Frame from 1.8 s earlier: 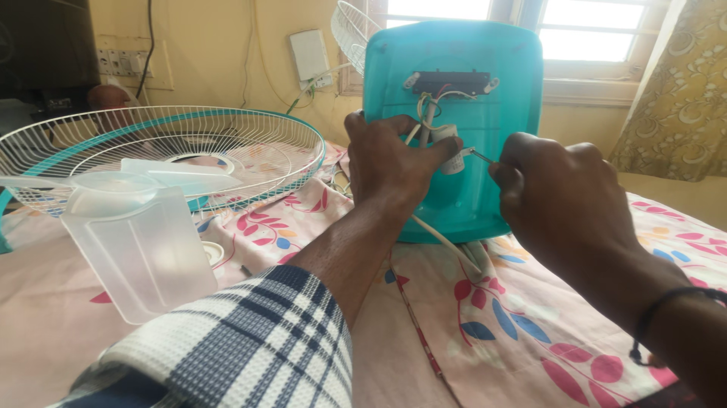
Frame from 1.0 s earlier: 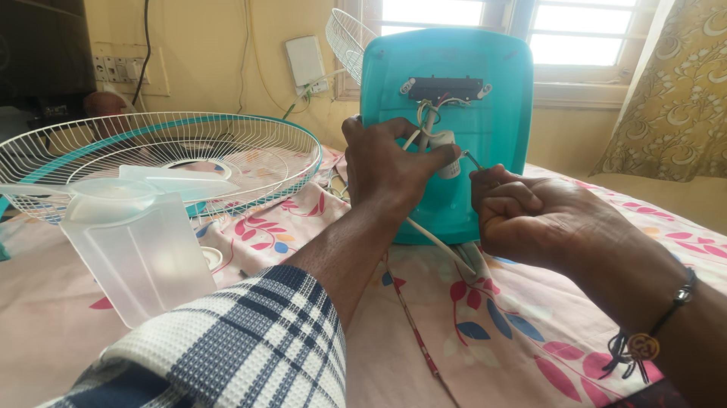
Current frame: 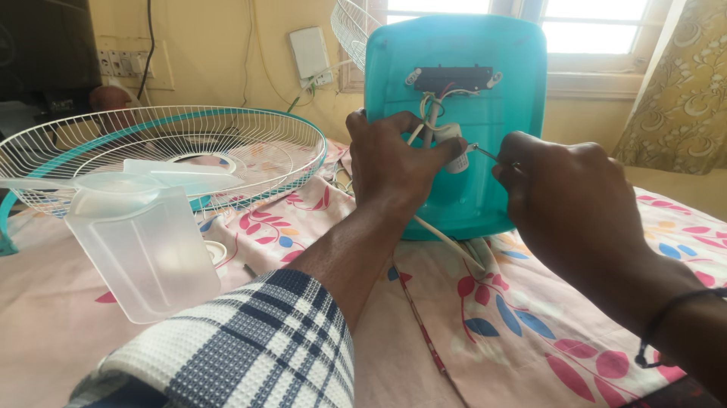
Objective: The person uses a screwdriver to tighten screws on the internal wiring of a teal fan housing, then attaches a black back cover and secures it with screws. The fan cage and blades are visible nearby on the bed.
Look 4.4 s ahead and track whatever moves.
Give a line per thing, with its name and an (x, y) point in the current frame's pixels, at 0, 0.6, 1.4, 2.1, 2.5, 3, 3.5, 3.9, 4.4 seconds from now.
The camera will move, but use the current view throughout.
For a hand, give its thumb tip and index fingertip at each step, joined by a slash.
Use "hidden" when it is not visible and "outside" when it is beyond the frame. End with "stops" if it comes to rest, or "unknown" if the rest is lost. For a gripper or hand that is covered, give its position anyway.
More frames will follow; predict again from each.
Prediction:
yellow-handled screwdriver: (498, 161) (496, 169) (521, 188) (493, 159) (492, 158) (490, 159) (525, 192) (491, 156) (490, 157)
right hand: (504, 169)/(513, 172) (502, 168)/(497, 177) (510, 158)/(505, 184) (501, 168)/(498, 183) (500, 162)/(492, 176) (519, 166)/(481, 161) (511, 194)/(508, 178) (493, 161)/(508, 175) (494, 164)/(504, 182)

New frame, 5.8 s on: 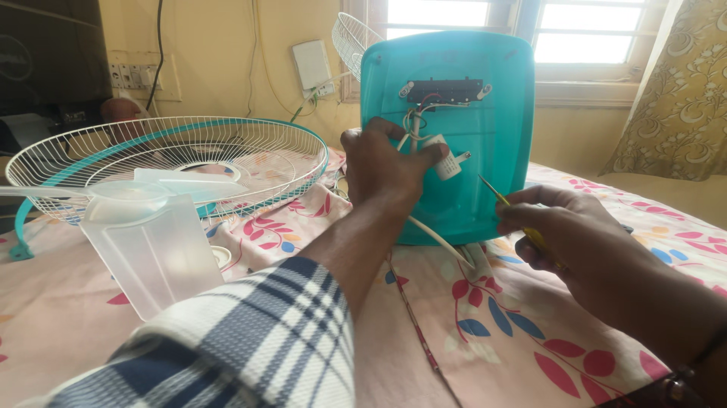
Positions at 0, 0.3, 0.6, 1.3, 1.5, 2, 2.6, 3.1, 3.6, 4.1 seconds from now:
teal fan housing: (446, 137) (447, 141) (448, 142) (447, 140) (445, 140) (438, 137) (449, 109) (459, 84) (460, 86) (460, 92)
yellow-handled screwdriver: (526, 228) (546, 236) (581, 230) (563, 247) (552, 258) stops
white power cord: (441, 241) (441, 241) (441, 241) (441, 241) (441, 241) (432, 232) (476, 192) (463, 194) (452, 197) (442, 202)
left hand: (446, 149)/(399, 136) (436, 136)/(396, 135) (357, 160)/(337, 155) (380, 152)/(380, 177) (375, 155)/(391, 179) (361, 152)/(386, 177) (361, 119)/(386, 155) (360, 86)/(385, 133) (374, 86)/(405, 116) (424, 156)/(395, 133)
right hand: (502, 211)/(499, 214) (531, 233)/(530, 224) (566, 230)/(570, 216) (465, 208)/(468, 221) (443, 225)/(438, 246) (441, 238)/(441, 250) (482, 202)/(482, 212) (465, 194)/(469, 215) (458, 206)/(446, 209) (449, 208)/(440, 221)

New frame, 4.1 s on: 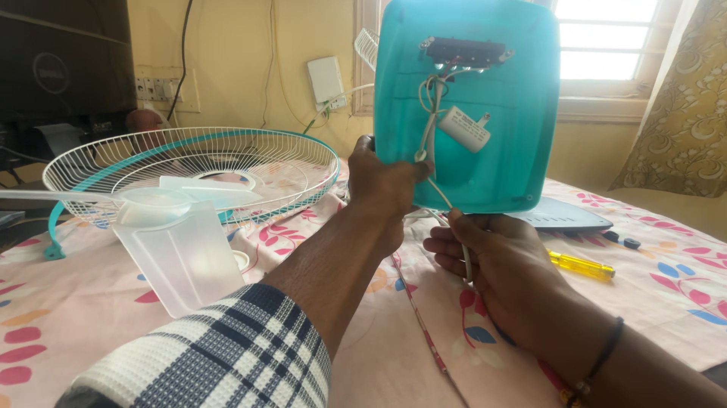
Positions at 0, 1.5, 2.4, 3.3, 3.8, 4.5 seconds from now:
teal fan housing: (466, 104) (470, 114) (465, 116) (465, 115) (456, 124) (449, 154)
white power cord: (449, 205) (443, 207) (443, 209) (450, 208) (443, 216) (422, 243)
left hand: (432, 163)/(405, 142) (432, 155)/(409, 152) (423, 135)/(394, 162) (424, 132)/(396, 163) (414, 144)/(384, 176) (407, 178)/(396, 187)
right hand: (455, 213)/(447, 225) (448, 129)/(432, 102) (453, 135)/(446, 92) (455, 146)/(498, 113) (510, 167)/(499, 184) (493, 206)/(486, 213)

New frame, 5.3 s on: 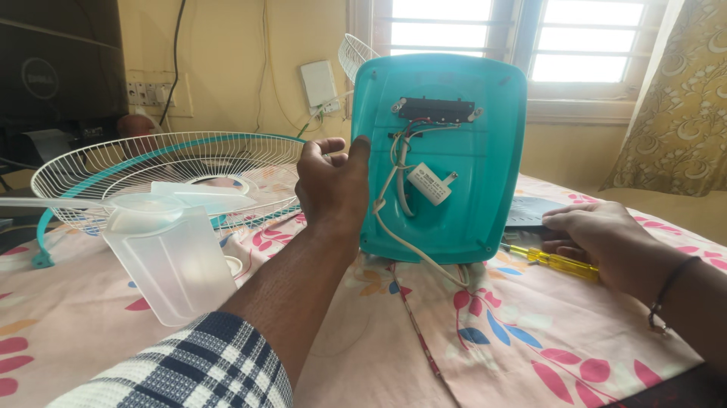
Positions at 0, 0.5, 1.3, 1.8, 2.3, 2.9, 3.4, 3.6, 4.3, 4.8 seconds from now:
teal fan housing: (437, 156) (439, 159) (473, 156) stops
black vented back cover: (535, 213) (529, 211) (563, 219) (644, 186) (654, 175) (557, 181) (449, 166) (433, 179) (426, 141) (426, 162)
left hand: (368, 141)/(340, 145) (372, 144)/(346, 147) (491, 164)/(481, 120) (549, 187)/(536, 182) (553, 170)/(518, 166) (470, 135)/(458, 119) (338, 78)/(346, 66) (320, 90)/(331, 80) (291, 174)/(261, 157) (360, 118)/(356, 114)
right hand: (549, 216)/(546, 221) (554, 205)/(562, 203) (571, 232)/(633, 207) (651, 207)/(717, 202) (677, 210)/(672, 219) (628, 234)/(608, 239) (553, 167)/(558, 157) (540, 183)/(519, 194) (534, 174)/(501, 174) (519, 123)/(493, 109)

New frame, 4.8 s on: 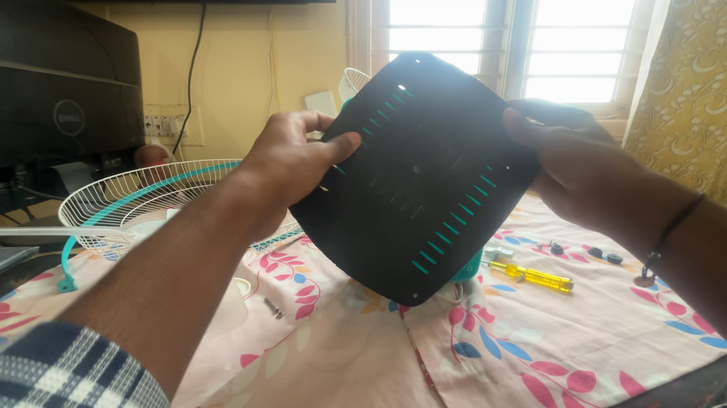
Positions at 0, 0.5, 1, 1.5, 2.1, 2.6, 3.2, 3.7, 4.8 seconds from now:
teal fan housing: (468, 267) (468, 267) (355, 186) (358, 191) (417, 238) (421, 224) (419, 151) (429, 153) hidden
black vented back cover: (416, 176) (418, 131) (452, 159) (450, 142) (434, 119) (429, 121) (432, 133) (433, 149) (427, 175)
left hand: (357, 139)/(354, 135) (346, 119)/(346, 119) (369, 240)/(361, 226) (399, 265)/(372, 199) (403, 238)/(309, 156) (386, 217)/(317, 136) (386, 180)/(334, 121) (394, 204)/(344, 145) (384, 100)/(322, 71)
right hand: (498, 138)/(476, 126) (471, 155)/(460, 142) (509, 176)/(501, 169) (504, 159)/(499, 153) (489, 135)/(480, 127) (486, 134)/(510, 122) (487, 145)/(515, 135) (481, 161)/(495, 123) (472, 175)/(486, 158)

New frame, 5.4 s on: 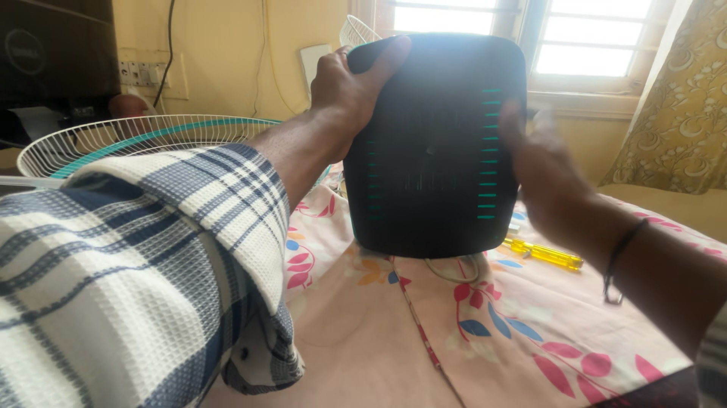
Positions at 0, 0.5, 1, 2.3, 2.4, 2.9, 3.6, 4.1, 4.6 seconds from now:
black vented back cover: (433, 147) (435, 146) (436, 146) (437, 144) (436, 141) (442, 136) (440, 139) stops
left hand: (407, 44)/(379, 63) (409, 48)/(381, 64) (416, 43)/(394, 65) (415, 197)/(405, 171) (421, 189)/(407, 161) (428, 181)/(404, 163) (425, 108)/(414, 102) (428, 116)/(414, 112) (425, 118)/(410, 113)
right hand: (510, 106)/(521, 116) (484, 82)/(469, 97) (477, 99)/(478, 75) (467, 194)/(452, 182) (466, 193)/(451, 183) (468, 189)/(464, 169) (465, 191)/(463, 166) (464, 194)/(462, 175) (567, 198)/(565, 190)

